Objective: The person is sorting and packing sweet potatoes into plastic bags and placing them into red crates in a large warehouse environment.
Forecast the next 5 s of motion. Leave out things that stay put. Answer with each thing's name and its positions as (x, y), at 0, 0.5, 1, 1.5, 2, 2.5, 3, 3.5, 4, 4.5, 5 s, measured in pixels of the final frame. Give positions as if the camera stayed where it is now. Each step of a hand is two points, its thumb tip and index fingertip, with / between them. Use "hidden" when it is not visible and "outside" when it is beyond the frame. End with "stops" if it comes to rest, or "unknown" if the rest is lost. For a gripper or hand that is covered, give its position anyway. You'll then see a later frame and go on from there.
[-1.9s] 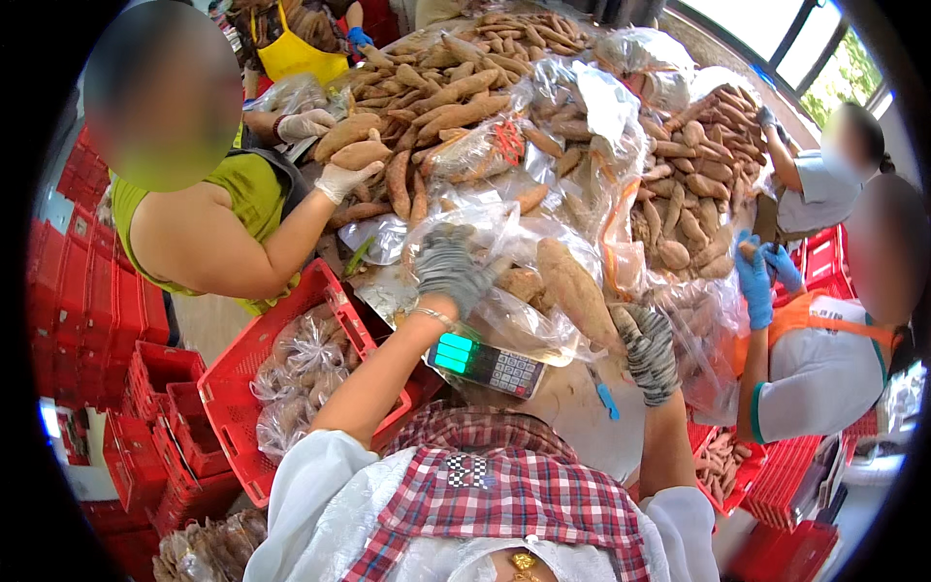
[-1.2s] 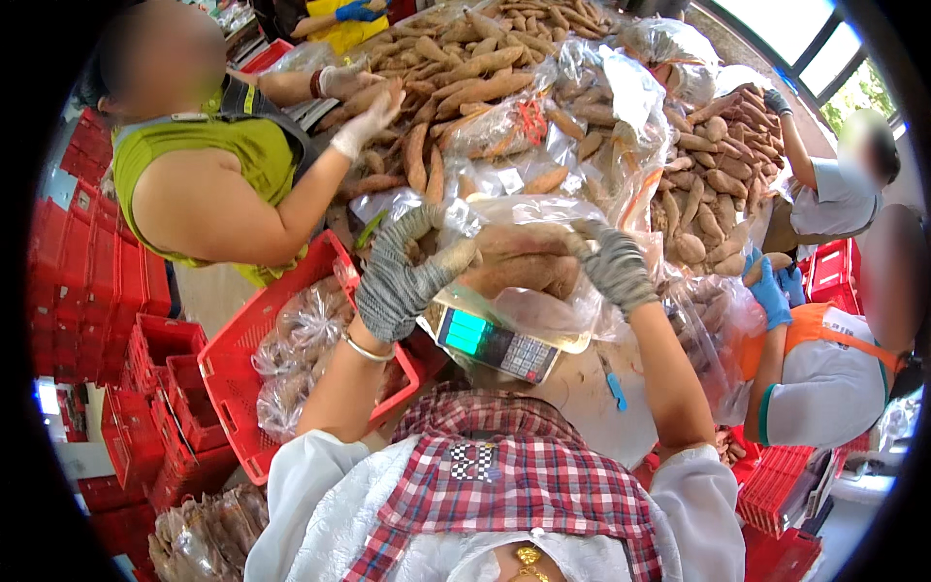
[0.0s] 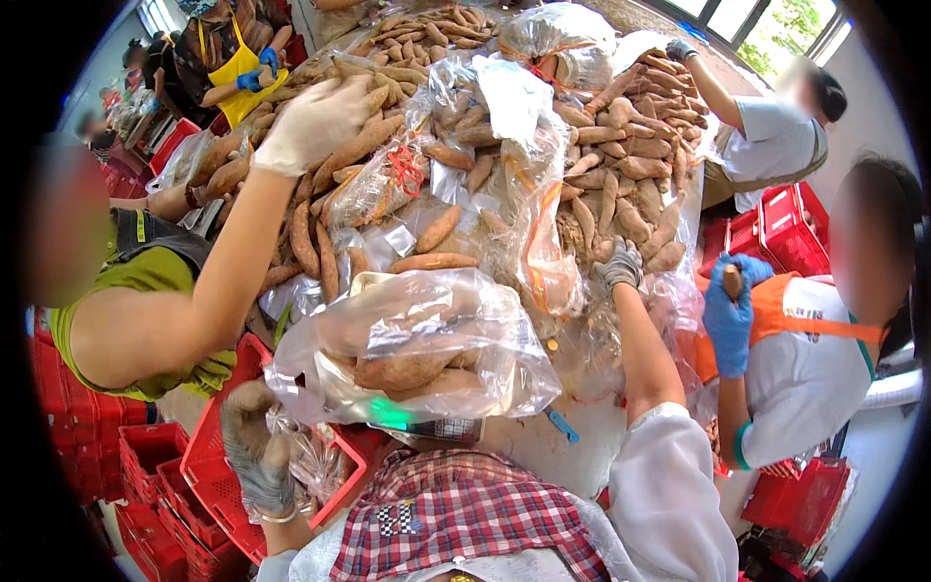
plump round sweet potato: hidden (607, 307) (495, 417) (477, 433) (493, 443) (501, 447) (506, 449) (518, 464) (512, 427) (497, 421) (491, 454)
small blue-handled knife: (560, 423) (560, 423) (560, 416) (560, 409) (531, 451) (566, 445) (537, 458) (572, 416) (565, 416) (559, 416) (553, 417)
left hand: (289, 428)/(257, 393) (421, 495)/(440, 455) (504, 446)/(508, 395) (482, 464)/(491, 414) (499, 472)/(512, 433) (507, 468)/(517, 437) (508, 470)/(521, 442) (513, 495)/(531, 453) (483, 411)/(514, 401) (462, 409)/(493, 398) (463, 438)/(499, 419)
right hand: (597, 263)/(618, 236) (636, 296)/(616, 287) (550, 409)/(560, 392) (557, 418)/(562, 414) (531, 452)/(530, 431) (554, 454)/(556, 429) (537, 454)/(536, 432) (568, 419)/(568, 410) (522, 470)/(544, 412) (527, 448)/(537, 401) (558, 427)/(568, 420)

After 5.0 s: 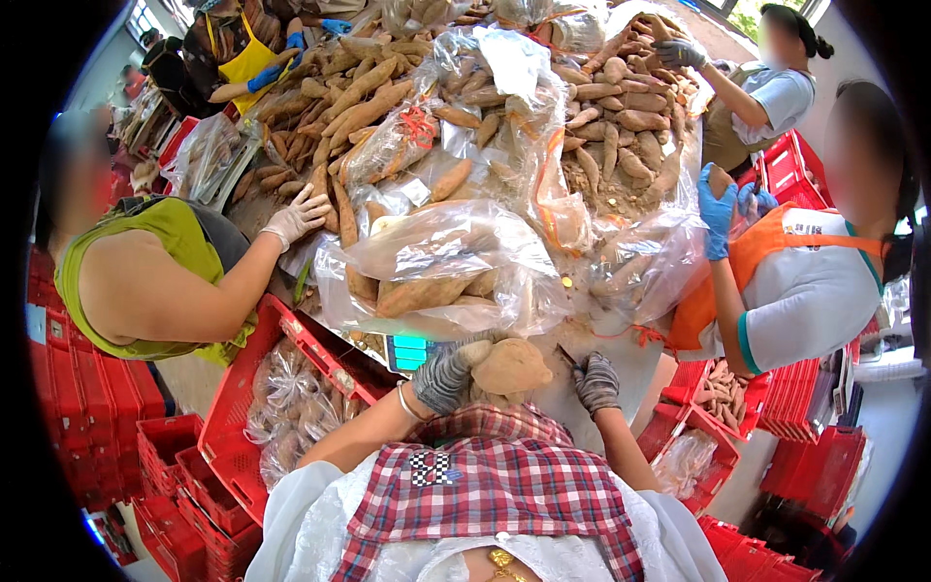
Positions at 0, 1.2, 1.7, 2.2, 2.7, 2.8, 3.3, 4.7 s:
clear plastic bag of sweet potatoes: (439, 274) (439, 274) (439, 274) (431, 280) (443, 286) (439, 289) (423, 285) (423, 275)
plump round sweet potato: (512, 368) (519, 365) (536, 320) (407, 259) (400, 269) (400, 269) (396, 271) (406, 266)
small blue-handled knife: (572, 361) (593, 355) (584, 368) stops
left hand: (485, 346)/(519, 337) (513, 365)/(521, 338) (501, 346)/(470, 297) (342, 285)/(351, 269) (351, 290)/(346, 266) (350, 293)/(349, 268) (339, 295)/(343, 277) (523, 347)/(525, 309)
right hand: (577, 371)/(587, 364) (588, 356)/(595, 350) (545, 311)/(545, 272) (416, 263)/(431, 236) (450, 259)/(460, 222) (471, 261)/(485, 217) (533, 291)/(558, 259) (608, 328)/(599, 330)

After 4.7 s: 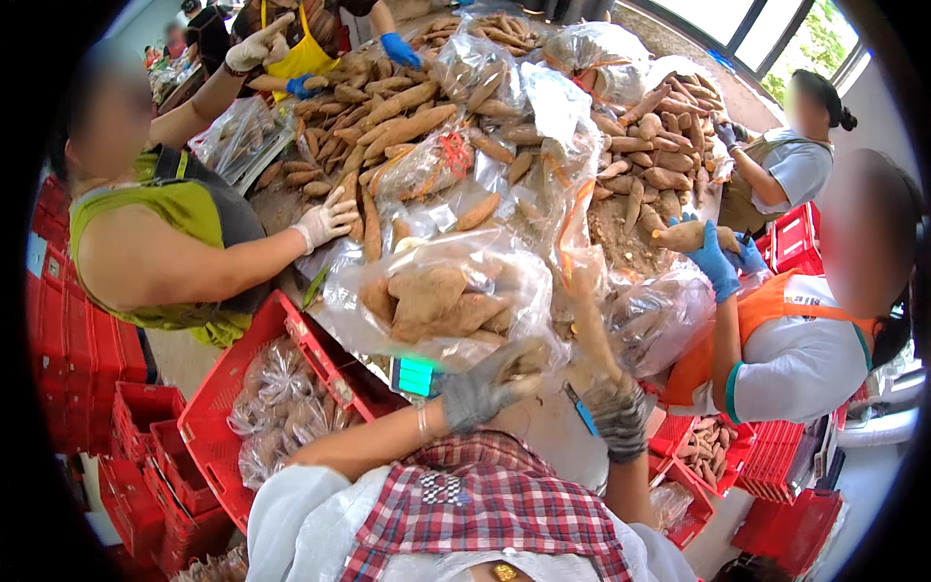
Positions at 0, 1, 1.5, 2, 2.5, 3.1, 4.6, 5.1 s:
small slender sweet potato: (589, 323) (532, 384) (531, 388) (530, 392) (539, 391) (540, 408) (397, 256) (415, 260)
right hand: (612, 380)/(603, 380) (577, 409)/(590, 397) (580, 390)/(580, 383) (577, 389)/(572, 386) (589, 394)/(592, 375) (565, 407)/(568, 393) (422, 260)/(436, 243) (475, 273)/(483, 247)

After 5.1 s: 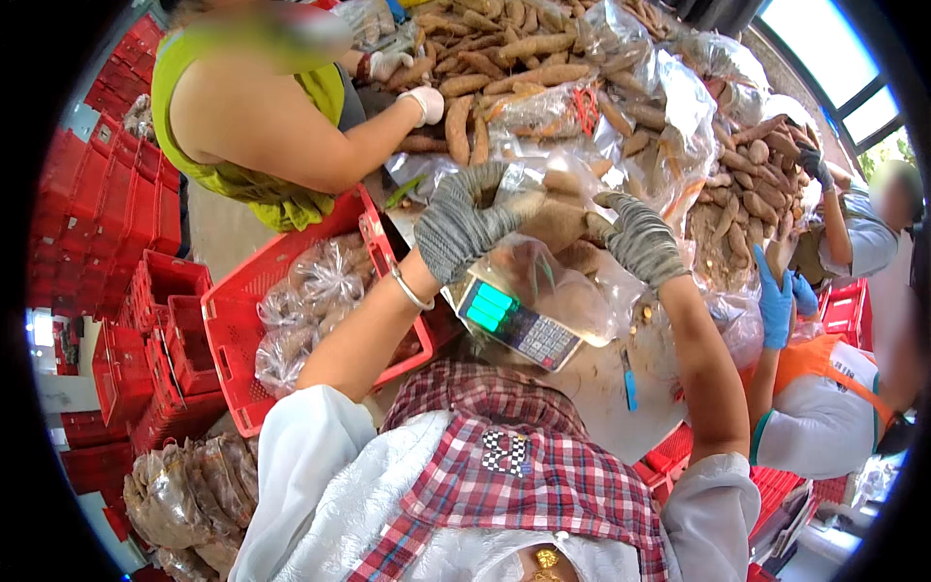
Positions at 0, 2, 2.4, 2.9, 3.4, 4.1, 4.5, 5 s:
clear plastic bag of sweet potatoes: (560, 255) (563, 245) (572, 240) (576, 251) (559, 252) (399, 274) (281, 308) (270, 312)
left hand: (537, 206)/(534, 191) (566, 157)/(558, 182) (517, 176)/(526, 178) (589, 227)/(577, 228) (584, 238)/(583, 221) (330, 184)/(332, 193) (247, 271)/(237, 278) (374, 340)/(368, 337)
right hand: (595, 221)/(605, 200) (626, 277)/(609, 276) (679, 272)/(640, 248) (609, 265)/(607, 243) (638, 281)/(624, 271) (722, 326)/(734, 294) (738, 365)/(727, 342) (574, 276)/(570, 279)

